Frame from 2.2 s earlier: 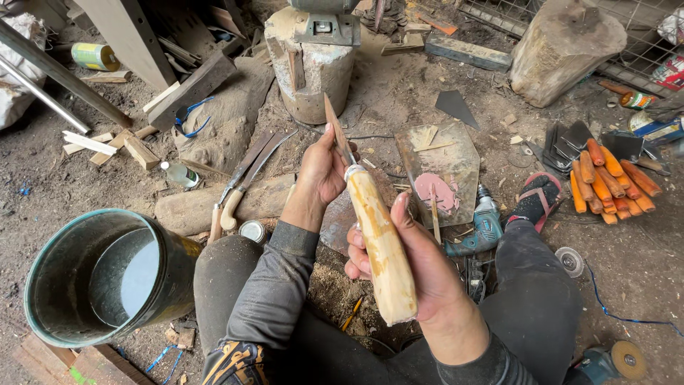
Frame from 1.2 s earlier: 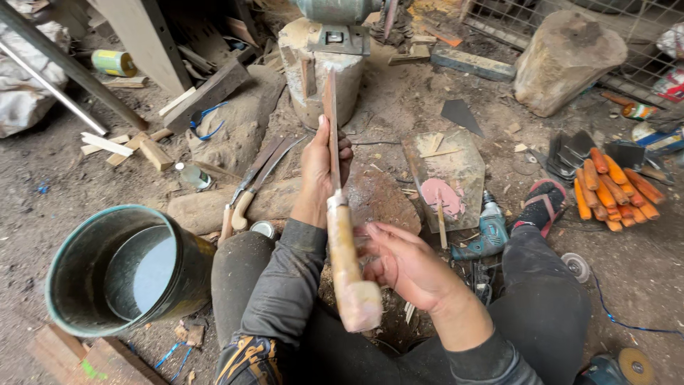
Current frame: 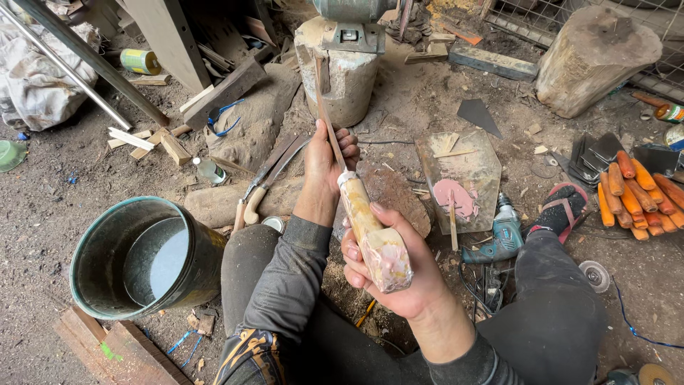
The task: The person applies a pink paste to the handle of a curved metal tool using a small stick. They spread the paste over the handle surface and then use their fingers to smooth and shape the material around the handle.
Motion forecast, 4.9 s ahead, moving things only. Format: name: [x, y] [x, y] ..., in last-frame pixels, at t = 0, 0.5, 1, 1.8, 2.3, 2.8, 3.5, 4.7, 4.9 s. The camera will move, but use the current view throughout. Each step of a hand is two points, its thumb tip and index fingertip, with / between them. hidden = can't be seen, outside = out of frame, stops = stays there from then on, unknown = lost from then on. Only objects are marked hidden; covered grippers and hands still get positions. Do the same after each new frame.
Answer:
rusty machete with pale wooden handle: [347, 178] [341, 122] [347, 121] [346, 176] [342, 143] [340, 145] [340, 213] [350, 217] [350, 215]
left hand: [316, 119]/[332, 130] [304, 56]/[327, 73] [304, 42]/[327, 61] [303, 66]/[326, 88] [296, 70]/[323, 84] [289, 69]/[319, 84] [340, 83]/[330, 108] [345, 96]/[347, 104] [344, 96]/[343, 110]
right hand: [381, 205]/[350, 223] [381, 162]/[343, 188] [390, 166]/[351, 191] [375, 209]/[346, 235] [385, 172]/[341, 206] [381, 176]/[341, 208] [329, 267]/[335, 261] [336, 267]/[346, 264] [335, 262]/[347, 262]

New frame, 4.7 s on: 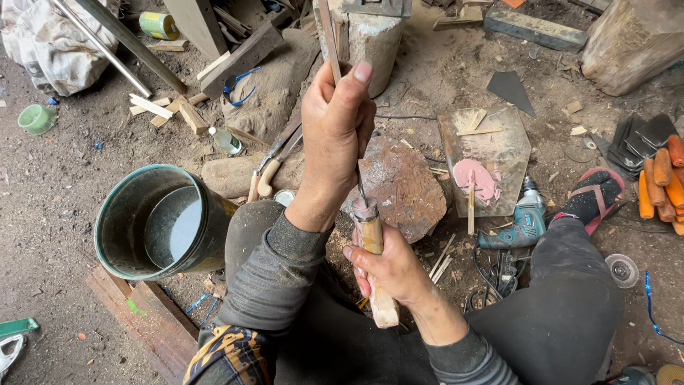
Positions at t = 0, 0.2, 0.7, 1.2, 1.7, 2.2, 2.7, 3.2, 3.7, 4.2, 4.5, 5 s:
rusty machete with pale wooden handle: [363, 201] [364, 198] [370, 177] [411, 95] [392, 108] [379, 142] [342, 155] [335, 139] [332, 141] [314, 135] [314, 122] [311, 121]
left hand: [364, 65]/[366, 75] [363, 66]/[362, 81] [371, 50]/[372, 70] [419, 90]/[417, 71] [408, 104]/[411, 86] [368, 64]/[406, 74] [301, 36]/[326, 65] [303, 74]/[325, 87] [287, 61]/[325, 75] [285, 77]/[298, 86] [288, 82]/[301, 85] [289, 81]/[301, 85]
right hand: [346, 250]/[356, 248] [346, 245]/[358, 246] [352, 221]/[360, 219] [379, 152]/[385, 146] [377, 169]/[385, 159] [352, 215]/[363, 211] [369, 209]/[340, 220] [368, 182]/[328, 208] [364, 184]/[325, 215] [366, 192]/[341, 185] [376, 179]/[337, 172] [373, 177]/[337, 172]

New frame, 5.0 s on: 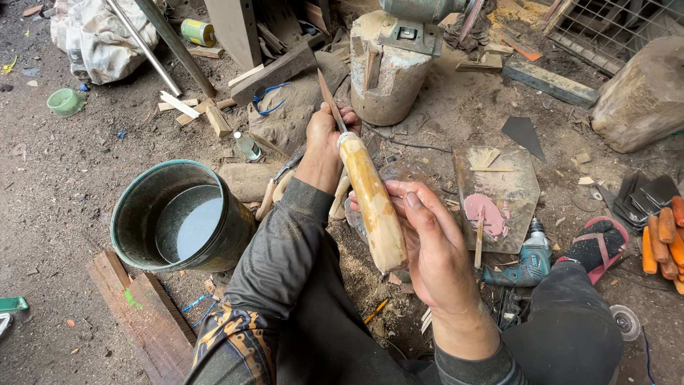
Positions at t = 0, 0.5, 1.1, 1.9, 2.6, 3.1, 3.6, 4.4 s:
rusty machete with pale wooden handle: [347, 139] [376, 174] [416, 169] [407, 174] [410, 173] [426, 163] [423, 155] [415, 173]
left hand: [324, 100]/[336, 105] [358, 74]/[363, 89] [445, 162]/[420, 146] [422, 160]/[405, 150] [422, 144]/[404, 143] [440, 155]/[420, 168] [446, 121]/[427, 116] [415, 91]/[425, 96]
right hand: [415, 195]/[379, 187] [378, 234]/[381, 211] [395, 226]/[406, 212] [388, 216]/[391, 211] [395, 210]/[398, 210] [399, 195]/[408, 185] [396, 209]/[399, 213] [394, 253]/[399, 251]

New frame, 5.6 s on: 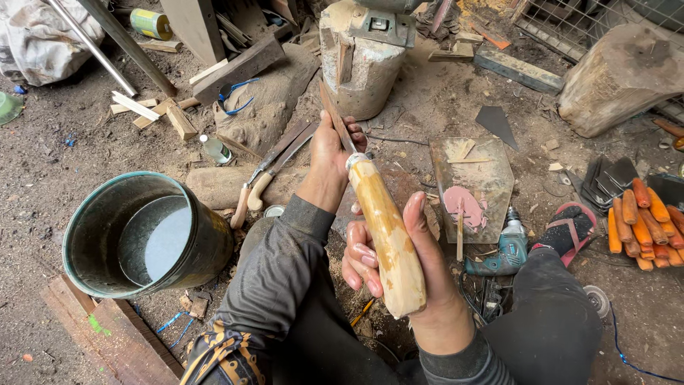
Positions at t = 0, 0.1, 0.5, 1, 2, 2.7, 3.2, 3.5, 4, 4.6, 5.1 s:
rusty machete with pale wooden handle: [357, 161] [356, 162] [352, 163] [353, 163] [340, 176] [387, 165] [383, 161] [383, 159] [382, 160] [380, 160] [383, 150]
left hand: [320, 110]/[345, 120] [317, 104]/[343, 118] [317, 96]/[334, 117] [316, 104]/[340, 119] [326, 70]/[372, 81] [404, 154]/[405, 152] [400, 153]/[400, 151] [398, 149]/[398, 146] [398, 146]/[396, 146] [398, 133]/[412, 126] [410, 140]/[418, 133]
right hand: [427, 193]/[358, 236] [426, 192]/[363, 246] [416, 198]/[357, 242] [421, 193]/[354, 231] [340, 264]/[348, 226] [376, 222]/[385, 200] [385, 216]/[389, 200] [384, 225]/[387, 203] [387, 234]/[393, 214] [398, 222]/[411, 222] [383, 229]/[394, 229]

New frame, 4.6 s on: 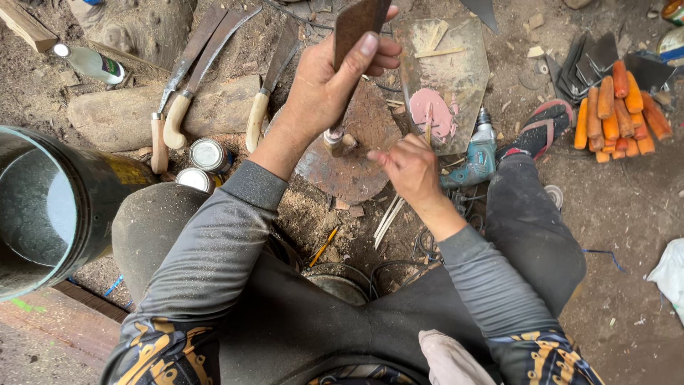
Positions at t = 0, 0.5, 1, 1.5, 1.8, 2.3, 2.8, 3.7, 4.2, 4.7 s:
rusty machete with pale wooden handle: [345, 91] [348, 72] [362, 49] [378, 25] [339, 43] [375, 71] [375, 79] [344, 101] [347, 96] [351, 93]
left hand: [372, 45]/[390, 27] [388, 55]/[398, 40] [386, 52]/[385, 44] [367, 59]/[371, 47] [343, 59]/[349, 46] [393, 80]/[398, 62] [390, 92]/[399, 70] [378, 79]/[385, 57] [376, 64]/[371, 53] [382, 58]/[379, 40]
right hand: [370, 156]/[385, 155] [352, 170]/[366, 169] [90, 207]/[67, 201] [80, 213]/[101, 208] [303, 218]/[308, 214] [349, 168]/[318, 153] [369, 160]/[338, 145] [357, 158]/[369, 120] [344, 156]/[346, 131] [335, 169]/[348, 129]

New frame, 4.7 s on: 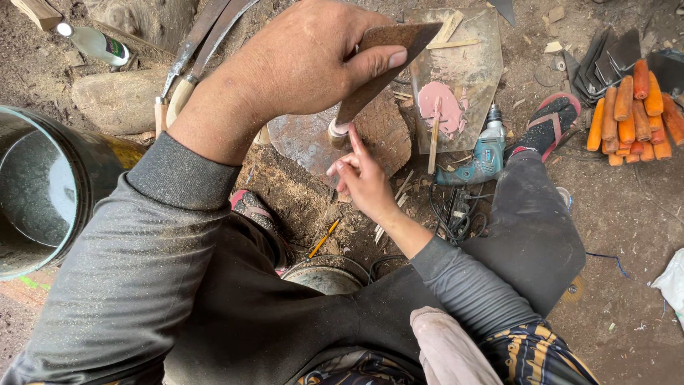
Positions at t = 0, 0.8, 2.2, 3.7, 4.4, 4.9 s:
rusty machete with pale wooden handle: [363, 91] [353, 105] [356, 123] [360, 119] stops
left hand: [400, 57]/[397, 37] [396, 42]/[404, 4] [430, 28]/outside [430, 26]/outside [425, 29]/outside [424, 29]/outside
right hand: [339, 164]/[355, 124] [349, 159]/[359, 126] [361, 165]/[359, 137] [361, 162]/[363, 129] [351, 157]/[357, 122] [351, 165]/[347, 131]

